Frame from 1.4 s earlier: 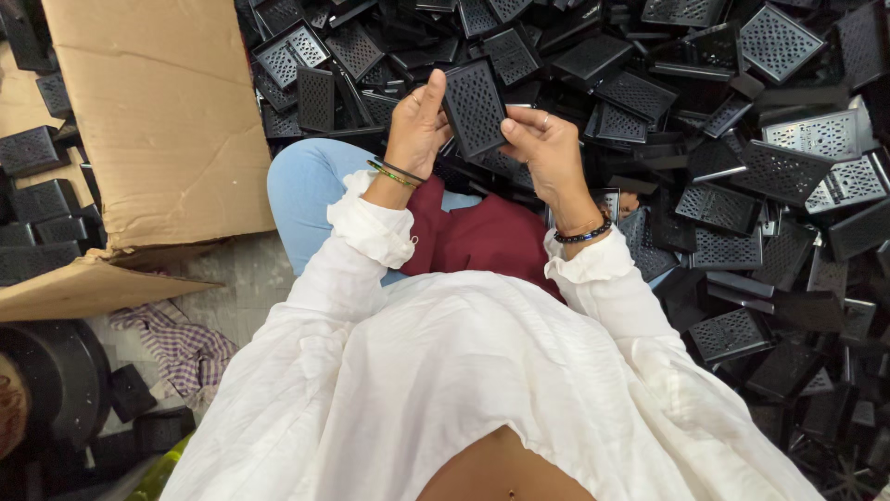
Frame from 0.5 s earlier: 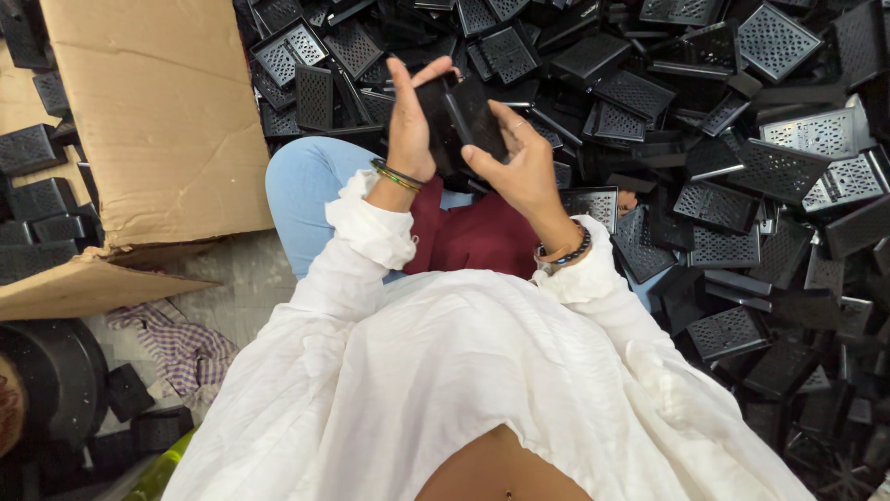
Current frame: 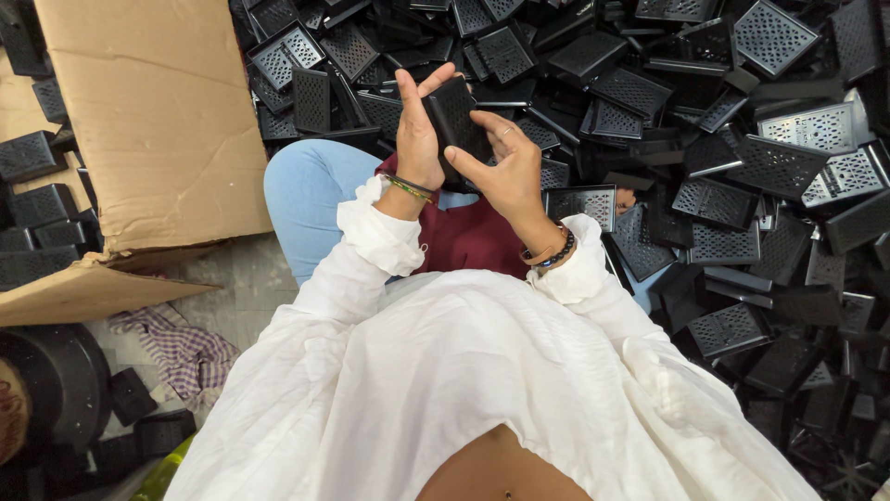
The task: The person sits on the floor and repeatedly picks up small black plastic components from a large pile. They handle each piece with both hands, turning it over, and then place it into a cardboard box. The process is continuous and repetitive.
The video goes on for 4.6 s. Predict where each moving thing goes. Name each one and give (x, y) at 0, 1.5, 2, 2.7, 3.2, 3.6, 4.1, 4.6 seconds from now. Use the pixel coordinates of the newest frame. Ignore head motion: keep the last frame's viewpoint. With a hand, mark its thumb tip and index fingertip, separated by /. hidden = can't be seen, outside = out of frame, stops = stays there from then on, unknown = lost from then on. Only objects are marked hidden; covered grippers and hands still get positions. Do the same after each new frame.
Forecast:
black perforated plastic case: hidden hidden (403, 101) (478, 92) (454, 113) stops
left hand: (397, 79)/(453, 67) (426, 45)/(414, 32) (388, 63)/(377, 44) (466, 80)/(469, 82) (392, 56)/(451, 55) (395, 61)/(453, 57) (415, 72)/(456, 67) (456, 93)/(454, 59)
right hand: (451, 151)/(472, 112) (493, 62)/(503, 50) (464, 49)/(481, 25) (473, 108)/(498, 62) (455, 142)/(466, 103) (457, 146)/(468, 109) (455, 150)/(465, 110) (483, 130)/(480, 106)

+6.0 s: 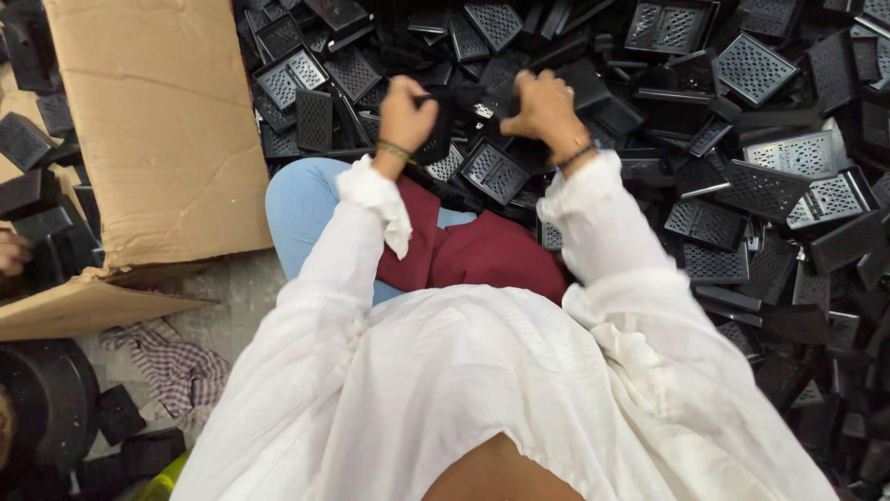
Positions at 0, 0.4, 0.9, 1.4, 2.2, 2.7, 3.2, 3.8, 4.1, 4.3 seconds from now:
black perforated plastic case: (435, 122) (453, 128) (446, 130) (448, 137) hidden hidden hidden hidden hidden hidden
black perforated plastic case: hidden hidden hidden hidden hidden (470, 115) (387, 139) (461, 135) stops
left hand: (438, 92)/(424, 83) (418, 98)/(433, 92) (390, 87)/(439, 82) (448, 106)/(441, 79) (403, 45)/(403, 31) (435, 100)/(450, 100) (364, 86)/(379, 86) (449, 106)/(457, 107) (391, 77)/(449, 81) (404, 87)/(460, 90)
right hand: (497, 128)/(509, 90) (443, 154)/(459, 118) (442, 161)/(453, 126) (471, 146)/(473, 112) (501, 40)/outside (481, 92)/(475, 93) (461, 96)/(465, 93) (452, 146)/(479, 101) (453, 159)/(463, 121) (452, 156)/(465, 118)

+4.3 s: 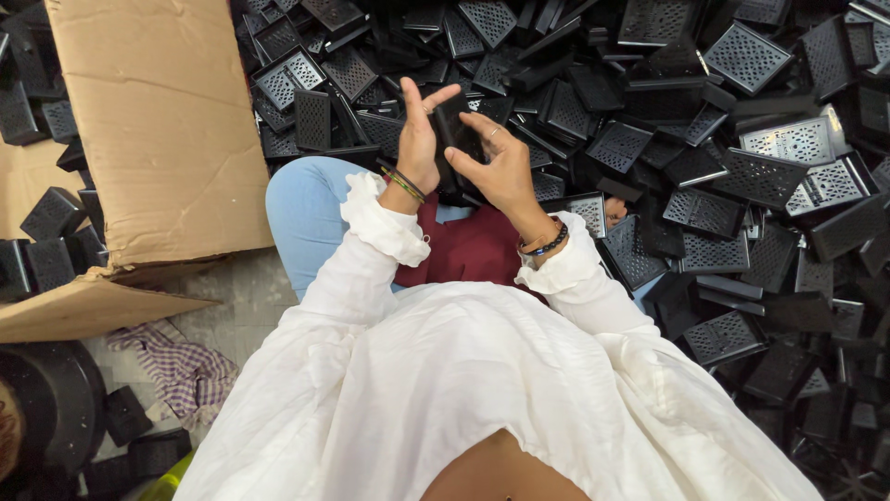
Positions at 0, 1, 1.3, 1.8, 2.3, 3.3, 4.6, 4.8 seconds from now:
black perforated plastic case: (453, 136) (450, 144) (443, 142) (464, 45) hidden hidden hidden hidden
black perforated plastic case: hidden hidden hidden hidden hidden (521, 91) (456, 124) (459, 128)
black plastic tray: hidden hidden hidden hidden (534, 81) (445, 62) hidden hidden
left hand: (401, 86)/(457, 89) (450, 113)/(446, 86) (440, 111)/(444, 92) (456, 105)/(457, 95) (525, 83)/(528, 56) (443, 75)/(431, 74) (406, 87)/(443, 73) (412, 94)/(447, 81)
right hand: (450, 153)/(462, 115) (453, 161)/(462, 119) (476, 148)/(467, 137) (495, 67)/(495, 64) (576, 98)/(582, 91) (537, 124)/(551, 94) (452, 159)/(466, 124) (453, 161)/(466, 125)

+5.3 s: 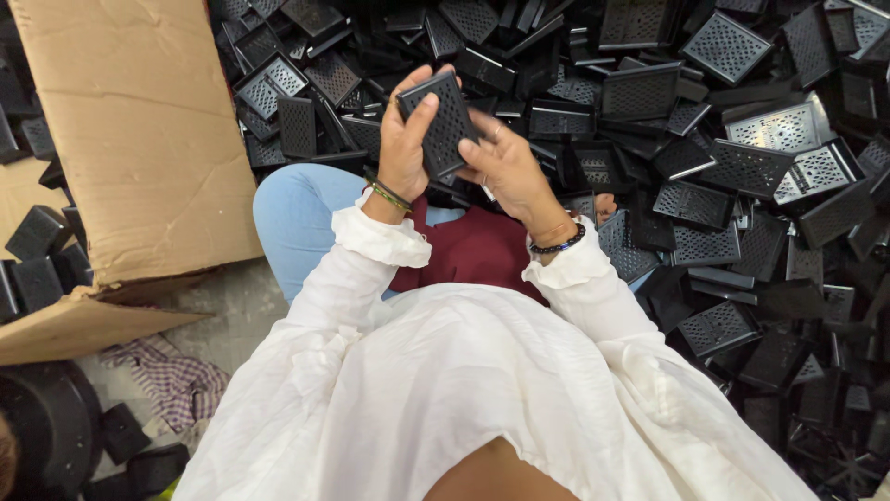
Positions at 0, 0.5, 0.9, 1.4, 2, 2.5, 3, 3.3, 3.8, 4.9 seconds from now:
black perforated plastic case: (441, 125) (461, 15) hidden hidden hidden hidden hidden hidden hidden hidden
black perforated plastic case: hidden hidden (544, 81) (374, 120) (454, 132) (441, 135) (444, 169) hidden hidden hidden
black perforated plastic case: hidden hidden hidden hidden hidden hidden hidden hidden (397, 142) (431, 141)
left hand: (435, 103)/(429, 75) (397, 68)/(399, 54) (433, 90)/(439, 97) (341, 79)/(353, 65) (405, 89)/(451, 75) (444, 105)/(438, 73) (442, 146)/(425, 131) (400, 78)/(390, 67) (389, 111)/(397, 97) (362, 97)/(420, 89)
right hand: (467, 146)/(461, 119) (486, 37)/(488, 40) (537, 101)/(549, 89) (489, 176)/(498, 132) (447, 152)/(459, 114) (451, 150)/(458, 111) (468, 161)/(467, 151) (469, 75)/(490, 52) (450, 140)/(448, 122) (444, 163)/(454, 137)

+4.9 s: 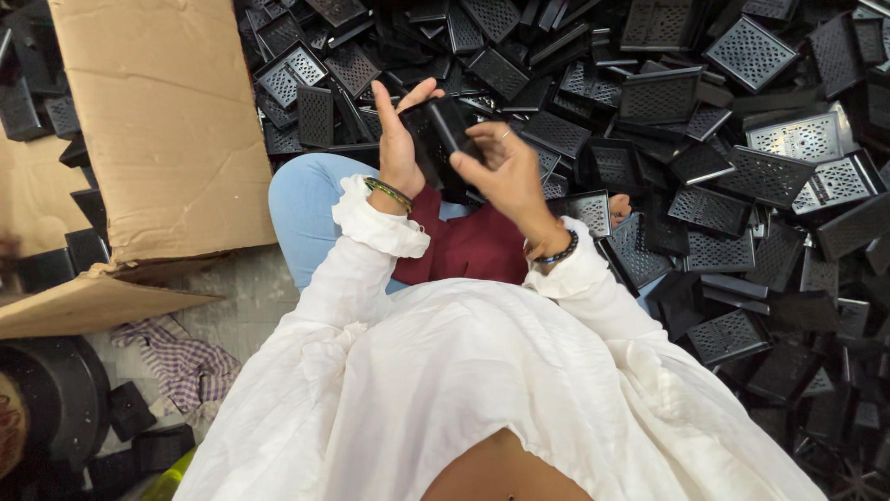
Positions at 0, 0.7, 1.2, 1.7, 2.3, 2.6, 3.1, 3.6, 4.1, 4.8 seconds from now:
black perforated plastic case: (445, 136) (445, 139) (451, 130) (470, 20) hidden hidden hidden hidden hidden hidden
black perforated plastic case: hidden hidden hidden hidden (414, 123) (384, 135) (467, 125) (458, 135) (463, 135) (458, 167)
left hand: (379, 90)/(437, 84) (410, 100)/(442, 82) (425, 91)/(452, 83) (419, 90)/(412, 78) (409, 90)/(404, 79) (373, 121)/(363, 93) (452, 109)/(460, 117) (398, 81)/(453, 80) (408, 83)/(462, 83) (459, 144)/(462, 113)
right hand: (458, 159)/(469, 133) (442, 174)/(454, 139) (483, 143)/(481, 118) (482, 33)/(491, 33) (439, 114)/(441, 117) (434, 83)/(455, 93) (484, 132)/(491, 110) (460, 164)/(472, 126) (462, 165)/(474, 129) (483, 176)/(473, 163)

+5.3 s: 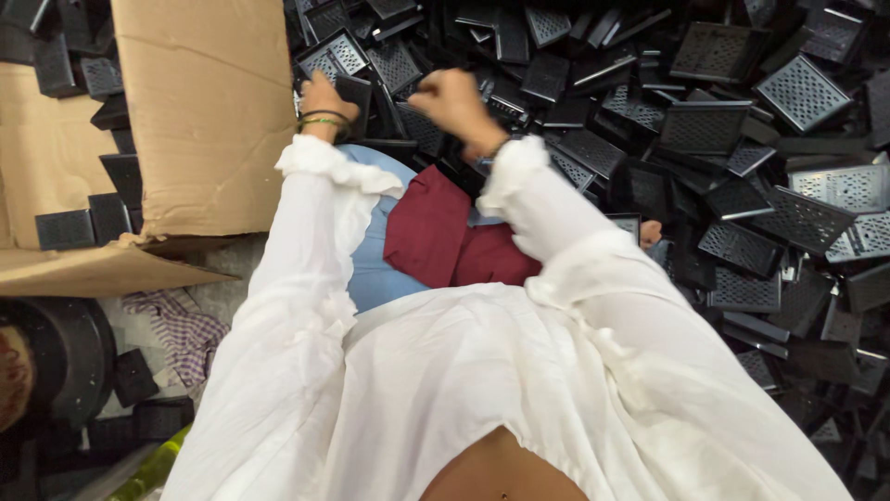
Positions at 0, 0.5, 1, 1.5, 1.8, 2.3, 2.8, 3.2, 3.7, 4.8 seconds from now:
black perforated plastic case: hidden (434, 92) (445, 97) (493, 125) (491, 139) (494, 133) (490, 136) (475, 159) hidden hidden
left hand: (362, 98)/(327, 58) (455, 88)/(409, 50) (457, 74)/(432, 65) (463, 78)/(492, 77) (450, 91)/(470, 75) (455, 89)/(495, 77) (494, 108)/(500, 80) (484, 134)/(492, 101) (385, 63)/(332, 49) (479, 143)/(472, 62)
right hand: (412, 94)/(421, 81) (428, 110)/(443, 90) (434, 117)/(443, 89) (486, 141)/(501, 111) (480, 165)/(496, 125) (484, 160)/(500, 120) (489, 159)/(502, 119) (501, 161)/(490, 162) (414, 95)/(440, 63) (514, 105)/(520, 87)

